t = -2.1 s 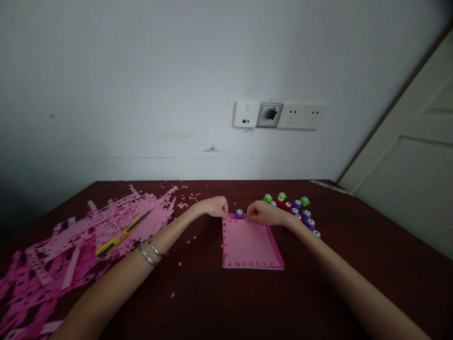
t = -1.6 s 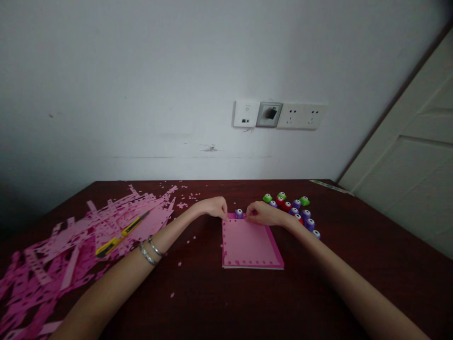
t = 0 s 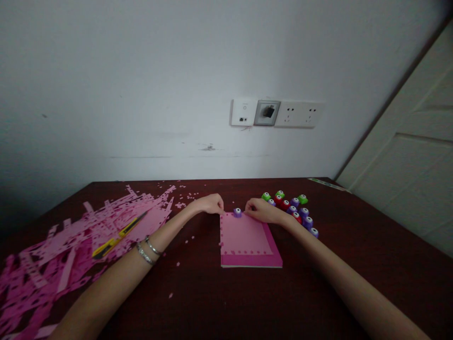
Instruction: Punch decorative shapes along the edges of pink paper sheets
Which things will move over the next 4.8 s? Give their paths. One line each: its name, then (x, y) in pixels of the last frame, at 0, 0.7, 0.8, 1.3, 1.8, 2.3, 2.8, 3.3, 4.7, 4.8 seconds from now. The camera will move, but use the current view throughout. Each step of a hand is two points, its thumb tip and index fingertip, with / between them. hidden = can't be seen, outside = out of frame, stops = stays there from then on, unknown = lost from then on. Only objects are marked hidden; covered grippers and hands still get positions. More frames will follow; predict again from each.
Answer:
purple craft punch: (237, 212) (237, 212) (237, 212) (237, 214) (238, 214) (237, 213) (237, 212) (255, 201) hidden hidden
left hand: (224, 215)/(221, 216) (236, 206)/(226, 212) (238, 206)/(228, 214) (239, 214)/(229, 217) (233, 215)/(229, 216) (235, 207)/(228, 213) (254, 265)/(243, 231) (253, 273)/(244, 231) (226, 233)/(229, 217) (228, 227)/(228, 210)
right hand: (246, 211)/(248, 215) (243, 201)/(249, 212) (241, 205)/(248, 215) (238, 210)/(253, 218) (240, 216)/(249, 215) (239, 208)/(251, 217) (240, 215)/(234, 209) (255, 203)/(258, 201) (253, 225)/(244, 216) (253, 222)/(250, 220)

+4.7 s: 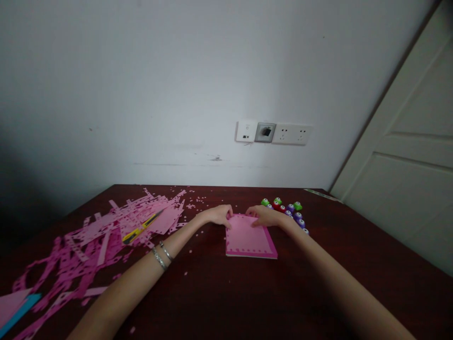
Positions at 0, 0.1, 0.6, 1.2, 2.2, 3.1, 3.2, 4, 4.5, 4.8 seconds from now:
light pink paper sheet: (247, 234) (247, 234) (246, 204) (243, 209) (249, 233) stops
purple craft punch: hidden hidden hidden hidden (269, 209) (269, 205) (268, 205) (230, 189) stops
purple craft punch: (270, 207) (270, 207) hidden hidden (275, 215) (281, 207) (280, 207) (263, 199) (237, 188) (235, 188)
left hand: (230, 230)/(233, 217) (233, 224)/(233, 211) (227, 201)/(229, 205) (226, 215)/(225, 219) (227, 213)/(228, 217) (275, 209)/(270, 209) (272, 208)/(269, 207) (232, 190)/(229, 192) (227, 189)/(224, 187) (232, 189)/(226, 189)
right hand: (254, 224)/(246, 217) (254, 221)/(251, 220) (260, 213)/(261, 213) (258, 217)/(258, 217) (275, 215)/(275, 211) (285, 206)/(278, 203) (285, 206)/(277, 202) (261, 200)/(262, 194) (237, 191)/(236, 183) (235, 192)/(234, 184)

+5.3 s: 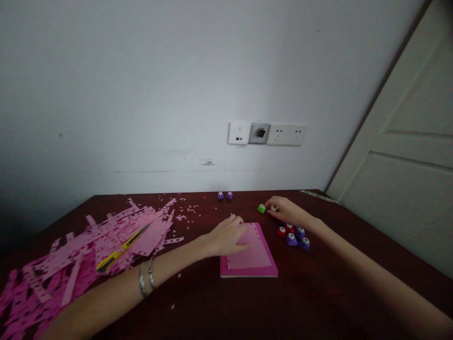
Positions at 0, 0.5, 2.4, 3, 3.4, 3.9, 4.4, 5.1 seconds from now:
green craft punch: (262, 209) (262, 209) (264, 207) (229, 203) (212, 197) stops
red craft punch: (282, 231) (282, 231) (282, 229) (259, 200) (246, 208) (243, 213) (239, 223) (240, 229)
left hand: (250, 245)/(248, 228) (251, 281)/(257, 256) (267, 208)/(266, 205) (228, 200)/(234, 198) (213, 197)/(211, 191) (222, 193)/(221, 191) (238, 221)/(240, 223) (236, 224)/(233, 227)
right hand: (269, 210)/(265, 209) (269, 254)/(261, 237) (277, 232)/(273, 224) (264, 200)/(257, 193) (250, 205)/(243, 199) (246, 208)/(238, 204) (240, 217)/(235, 214) (239, 221)/(234, 218)

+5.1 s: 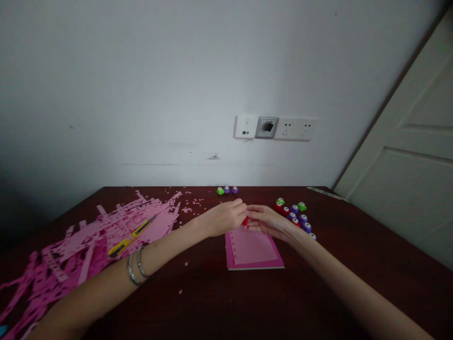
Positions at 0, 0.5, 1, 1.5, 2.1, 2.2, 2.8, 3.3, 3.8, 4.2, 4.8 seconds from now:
red craft punch: (246, 221) (248, 216) (250, 212) (245, 191) stops
red craft punch: (279, 207) (279, 207) (279, 207) (279, 207) (279, 207) (279, 207) (279, 207) (278, 207) (254, 201) (243, 195) (234, 203)
red craft punch: (285, 211) (285, 211) (285, 211) (285, 211) (285, 211) (285, 211) (285, 210) (285, 209) (267, 202) (261, 200) (251, 206)
left hand: (242, 217)/(238, 220) (241, 213)/(241, 214) (216, 216)/(217, 217) (185, 215)/(185, 217) (245, 203)/(246, 201) (260, 203)/(260, 199) (272, 206)/(272, 204) (279, 213)/(278, 206) (251, 199)/(256, 201) (241, 195)/(245, 195) (237, 209)/(236, 204)
right hand: (245, 214)/(240, 211) (250, 210)/(243, 207) (252, 210)/(250, 201) (245, 194)/(243, 183) (277, 198)/(273, 195) (286, 205)/(283, 202) (284, 213)/(286, 211) (284, 213)/(285, 212) (273, 204)/(265, 202) (268, 202)/(260, 201) (256, 204)/(249, 207)

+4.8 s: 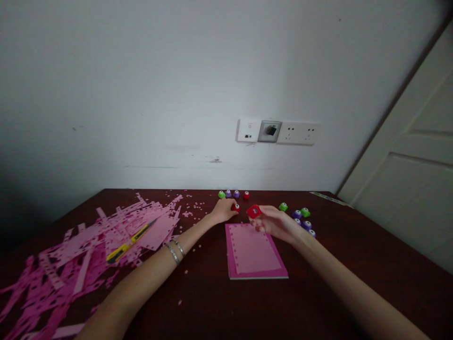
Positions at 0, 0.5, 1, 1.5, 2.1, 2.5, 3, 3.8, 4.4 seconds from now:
red craft punch: (236, 208) hidden hidden hidden (236, 209) (236, 209) (236, 209) (237, 200) (235, 195)
red craft punch: (254, 212) (250, 218) (248, 224) (249, 226) (249, 219) (258, 207) (254, 201) stops
left hand: (239, 214)/(238, 209) (245, 214)/(247, 216) (245, 221)/(241, 227) (244, 222)/(242, 229) (236, 206)/(237, 207) (190, 204)/(196, 203) (202, 204)/(206, 204) (235, 201)/(237, 202) (233, 195)/(236, 196)
right hand: (259, 210)/(252, 214) (253, 212)/(250, 219) (249, 216)/(249, 225) (247, 217)/(250, 227) (251, 213)/(250, 222) (255, 209)/(257, 210) (253, 202)/(252, 199) (252, 204)/(248, 204) (245, 199)/(243, 198)

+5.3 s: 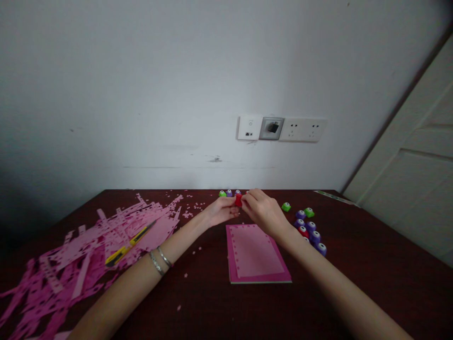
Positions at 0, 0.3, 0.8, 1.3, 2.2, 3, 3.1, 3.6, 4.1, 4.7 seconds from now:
red craft punch: (239, 200) (238, 201) (230, 197) (217, 184) (238, 199) stops
green craft punch: (286, 207) (286, 207) (286, 207) (286, 207) (286, 205) (272, 196) (275, 193) (265, 198) stops
purple craft punch: (300, 214) (300, 214) (300, 214) (300, 214) (300, 214) (300, 214) (300, 214) (300, 214) (300, 214) (285, 197)
left hand: (237, 200)/(238, 201) (236, 200)/(238, 200) (227, 193)/(234, 197) (215, 185)/(221, 189) (236, 200)/(237, 201) (235, 205)/(241, 206) (234, 206)/(240, 206) (227, 206)/(222, 203) (233, 197)/(226, 194) (262, 209)/(262, 211)
right hand: (244, 202)/(243, 205) (245, 202)/(244, 205) (235, 204)/(234, 205) (195, 221)/(189, 220) (288, 208)/(285, 201) (274, 199)/(270, 197) (276, 195)/(269, 193) (262, 200)/(263, 199) (291, 202)/(296, 202) (288, 196)/(284, 203)

